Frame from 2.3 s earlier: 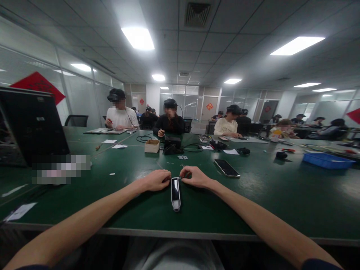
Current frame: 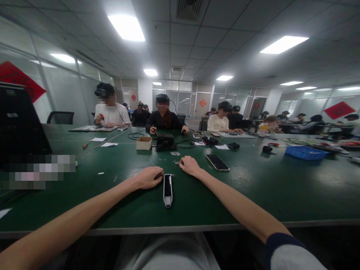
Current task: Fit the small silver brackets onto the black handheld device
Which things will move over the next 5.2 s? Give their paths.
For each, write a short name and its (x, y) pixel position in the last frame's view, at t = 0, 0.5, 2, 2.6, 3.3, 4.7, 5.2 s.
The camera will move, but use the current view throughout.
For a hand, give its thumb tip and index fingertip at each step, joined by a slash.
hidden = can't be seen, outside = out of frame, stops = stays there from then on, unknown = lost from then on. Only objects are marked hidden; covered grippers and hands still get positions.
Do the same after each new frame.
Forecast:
right hand: (180, 164)/(182, 166) (180, 164)/(180, 164) (166, 174)/(170, 172) (167, 175)/(170, 173) (176, 178)/(177, 179) (182, 162)/(181, 163) (189, 164)/(186, 165)

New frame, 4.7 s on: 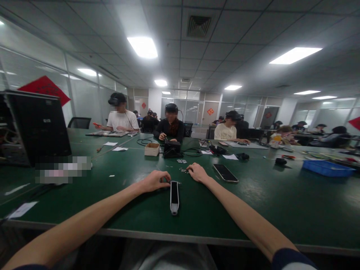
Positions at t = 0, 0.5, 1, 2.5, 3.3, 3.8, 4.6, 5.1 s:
right hand: (189, 170)/(187, 170) (195, 172)/(193, 172) (194, 172)/(193, 172) (184, 179)/(182, 181) (184, 181)/(180, 181) (181, 184)/(178, 185) (180, 184)/(179, 185) (179, 183)/(176, 182)

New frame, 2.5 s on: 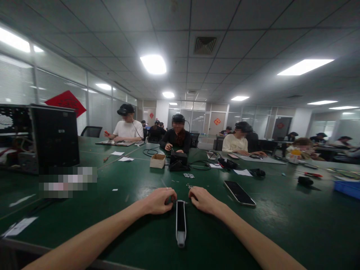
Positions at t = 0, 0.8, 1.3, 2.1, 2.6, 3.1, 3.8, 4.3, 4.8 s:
right hand: (192, 198)/(190, 199) (192, 200)/(188, 200) (189, 204)/(185, 204) (188, 205)/(186, 205) (187, 203)/(184, 201) (188, 202)/(183, 199) (218, 184)/(226, 179) (243, 206)/(251, 203) (254, 201)/(258, 203)

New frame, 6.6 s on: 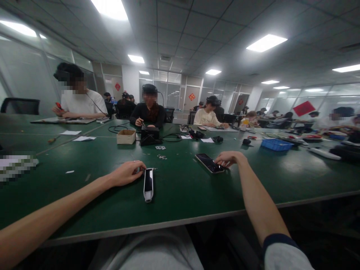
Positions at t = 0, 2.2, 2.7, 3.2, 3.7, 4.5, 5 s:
right hand: (213, 163)/(216, 164) (168, 158)/(166, 157) (160, 157)/(160, 156) (159, 158)/(158, 156) (160, 159)/(160, 155) (159, 159)/(161, 157) (156, 158)/(157, 155)

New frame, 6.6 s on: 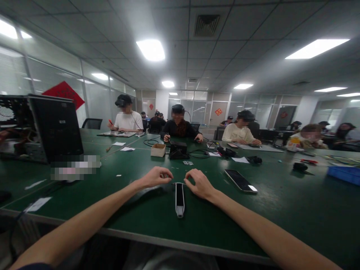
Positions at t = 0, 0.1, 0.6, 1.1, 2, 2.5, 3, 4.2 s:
right hand: (186, 181)/(187, 181) (188, 184)/(187, 182) (188, 187)/(185, 186) (188, 186)/(184, 184) (190, 175)/(192, 176) (227, 174)/(238, 174) unknown

